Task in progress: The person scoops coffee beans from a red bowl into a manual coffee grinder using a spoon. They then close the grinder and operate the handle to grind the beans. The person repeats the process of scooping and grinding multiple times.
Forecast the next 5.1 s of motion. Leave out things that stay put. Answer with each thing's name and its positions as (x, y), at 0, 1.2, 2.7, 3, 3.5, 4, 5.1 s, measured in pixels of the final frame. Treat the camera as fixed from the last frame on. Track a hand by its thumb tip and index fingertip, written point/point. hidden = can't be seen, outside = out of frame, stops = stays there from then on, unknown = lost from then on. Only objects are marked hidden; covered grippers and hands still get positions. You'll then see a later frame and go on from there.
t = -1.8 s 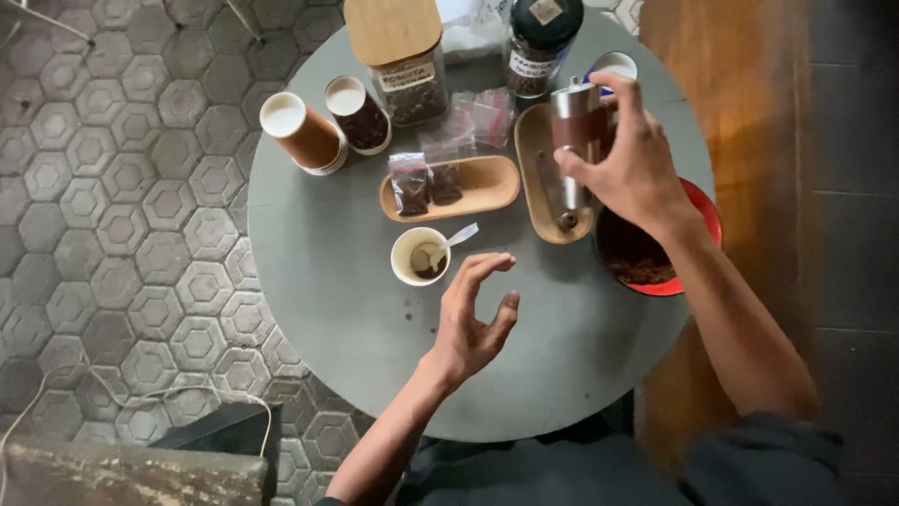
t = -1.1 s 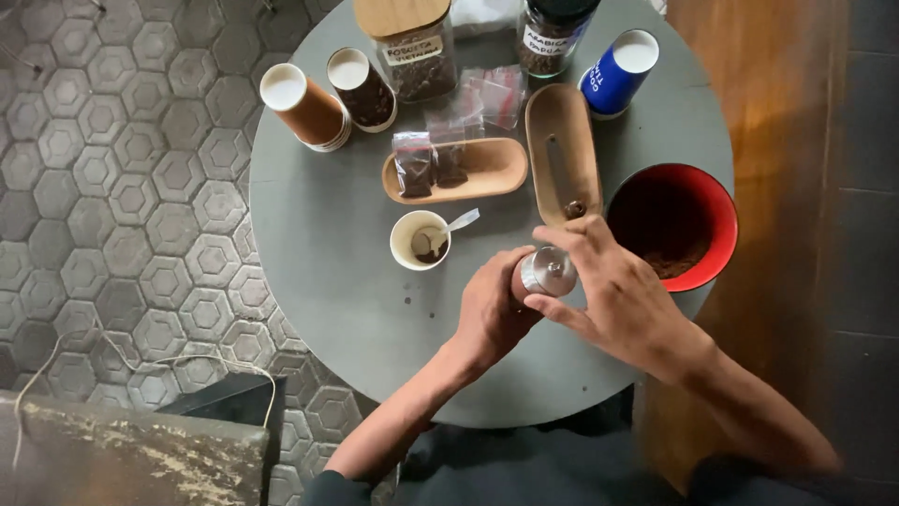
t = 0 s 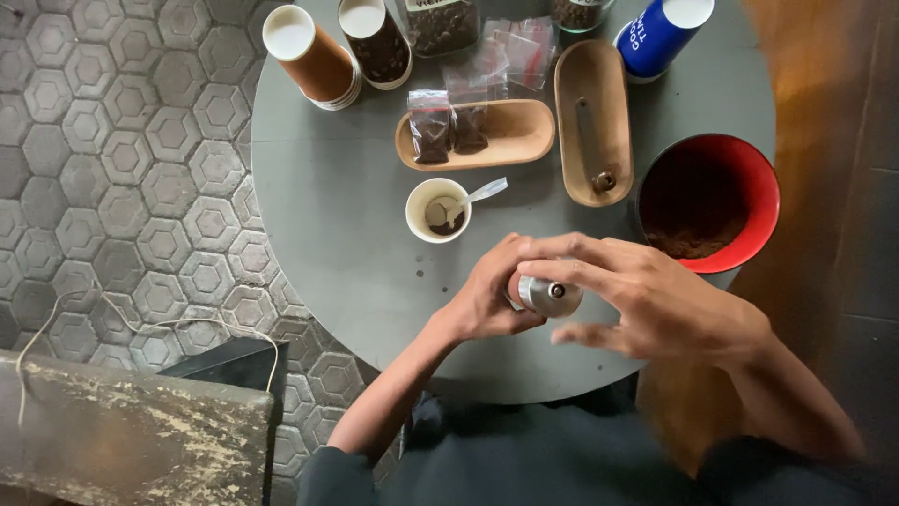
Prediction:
manual coffee grinder body: (528, 292) (517, 268) (519, 263) (519, 263) (562, 272) (589, 272) (605, 263)
round steel grinder lid: (553, 294) (605, 190) (588, 133) stops
long metal spoon: (469, 200) (469, 200) (533, 164) (740, 182) (796, 230) (773, 243) (786, 241)
open dark paper cup with white interior: (440, 211) (440, 211) (378, 190) stops
left hand: (543, 307)/(544, 275) (534, 277)/(528, 242) (407, 212)/(344, 157) (484, 318)/(430, 247) (578, 290)/(575, 241) (594, 289)/(598, 241) (617, 282)/(612, 235)
right hand: (552, 343)/(518, 273) (594, 217)/(589, 164) (642, 153)/(590, 160) (855, 214)/(810, 203) (857, 249)/(807, 235) (821, 251)/(775, 244) outside/(847, 243)

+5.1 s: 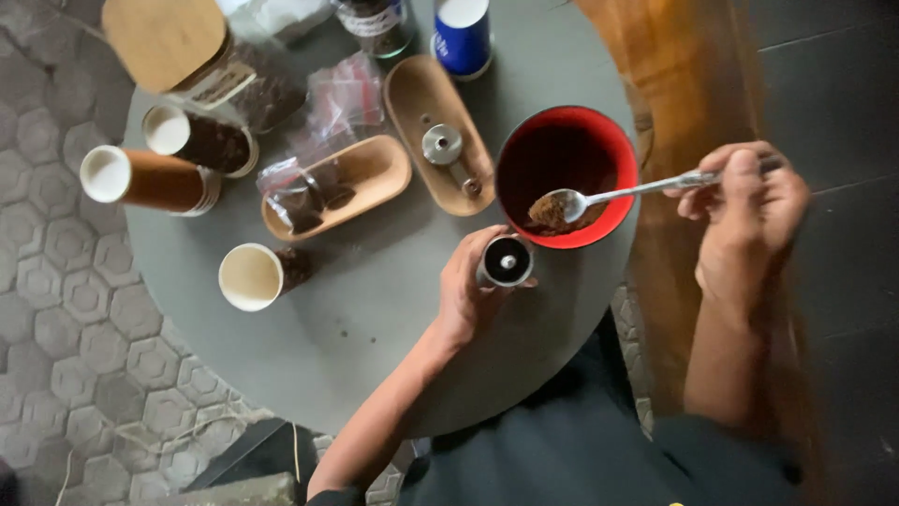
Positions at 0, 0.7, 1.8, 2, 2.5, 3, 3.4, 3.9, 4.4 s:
long metal spoon: (649, 188) (620, 234) (642, 192) (627, 198) (630, 205) (637, 188) (652, 187) (632, 221) (567, 276)
right hand: (739, 150)/(704, 169) (690, 218)/(659, 231) (694, 187)/(671, 188) (671, 198)/(651, 199) (668, 201)/(648, 204) (703, 175)/(675, 182) (734, 166)/(704, 176) (715, 200)/(682, 215) (626, 326)/(602, 308)

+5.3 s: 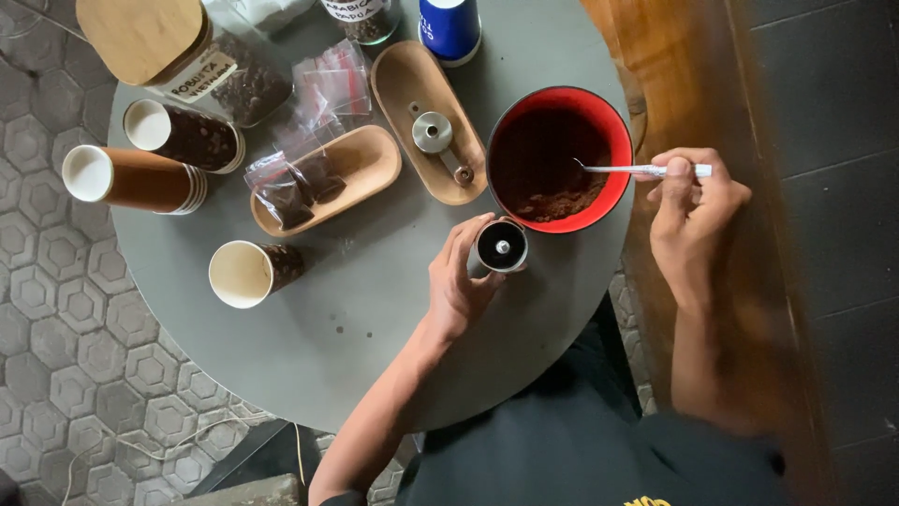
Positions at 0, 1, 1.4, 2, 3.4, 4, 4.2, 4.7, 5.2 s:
long metal spoon: (641, 169) (640, 194) (614, 225) (672, 186) (637, 191) (557, 264) (589, 258) (656, 162) (643, 167)
right hand: (679, 158)/(658, 163) (732, 167)/(700, 181) (690, 213)/(660, 221) (743, 199)/(715, 196) (722, 164)/(690, 178) (620, 305)/(596, 293) (666, 306)/(643, 287) (694, 167)/(681, 163) (695, 149)/(668, 158)

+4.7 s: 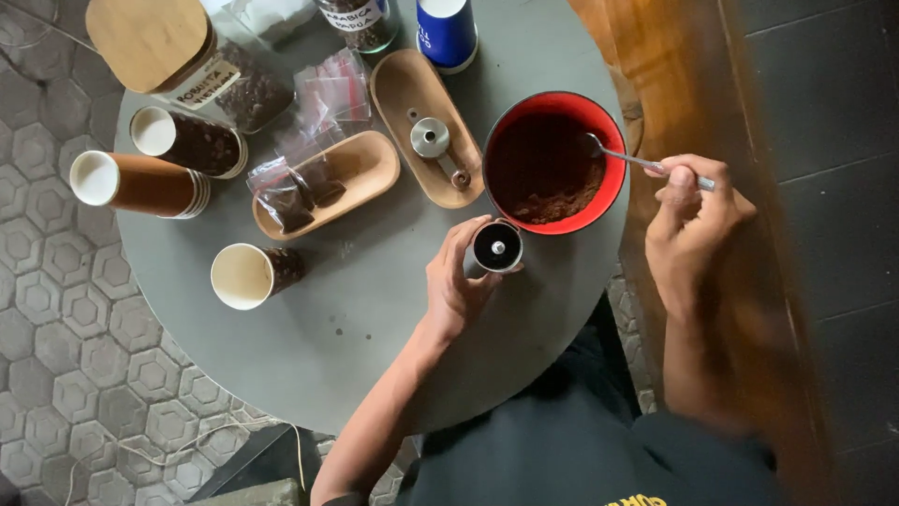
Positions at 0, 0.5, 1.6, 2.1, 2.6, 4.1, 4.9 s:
long metal spoon: (646, 163) (636, 169) (615, 202) (543, 256) (641, 199) (655, 157) (648, 153)
right hand: (682, 167)/(671, 163) (686, 150)/(660, 160) (688, 170)/(658, 188) (612, 291)/(589, 285) (732, 201)/(697, 199) (739, 143)/(709, 142) (720, 145)/(693, 143)

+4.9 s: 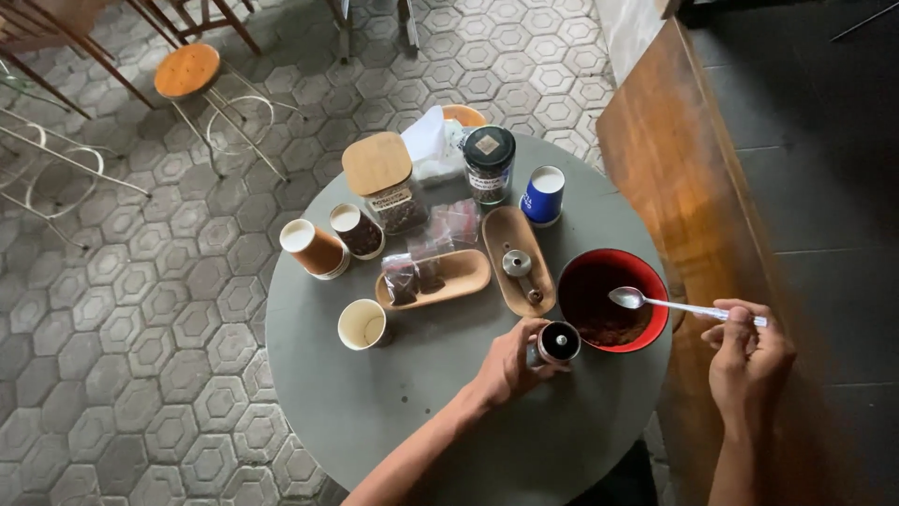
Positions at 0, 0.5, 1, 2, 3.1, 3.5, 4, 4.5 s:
long metal spoon: (683, 306) (678, 292) (676, 304) (687, 298) (693, 308) (691, 305) (686, 300) (642, 319)
right hand: (739, 309)/(718, 306) (717, 300)/(697, 301) (707, 306)/(687, 305) (742, 302)/(722, 304) (751, 307)/(730, 312) (753, 300)/(726, 304) (751, 299)/(728, 301) (705, 304)/(683, 312)

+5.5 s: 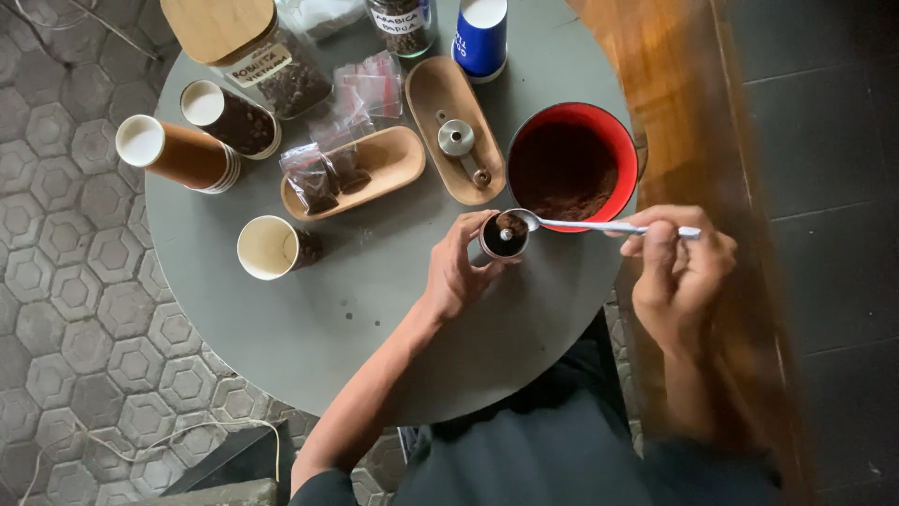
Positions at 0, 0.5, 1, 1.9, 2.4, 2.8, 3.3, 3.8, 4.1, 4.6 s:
long metal spoon: (597, 225) (617, 231) (650, 183) (668, 172) (647, 184) (652, 175) (651, 166) (632, 173) (621, 186) (615, 190)
right hand: (663, 221)/(637, 223) (706, 251)/(677, 249) (729, 183)/(705, 186) (717, 170)/(696, 172) (696, 173)/(671, 178) (724, 162)/(697, 170) (726, 147)/(700, 156) (716, 143)/(690, 160) (704, 153)/(679, 170) (694, 156)/(666, 173)

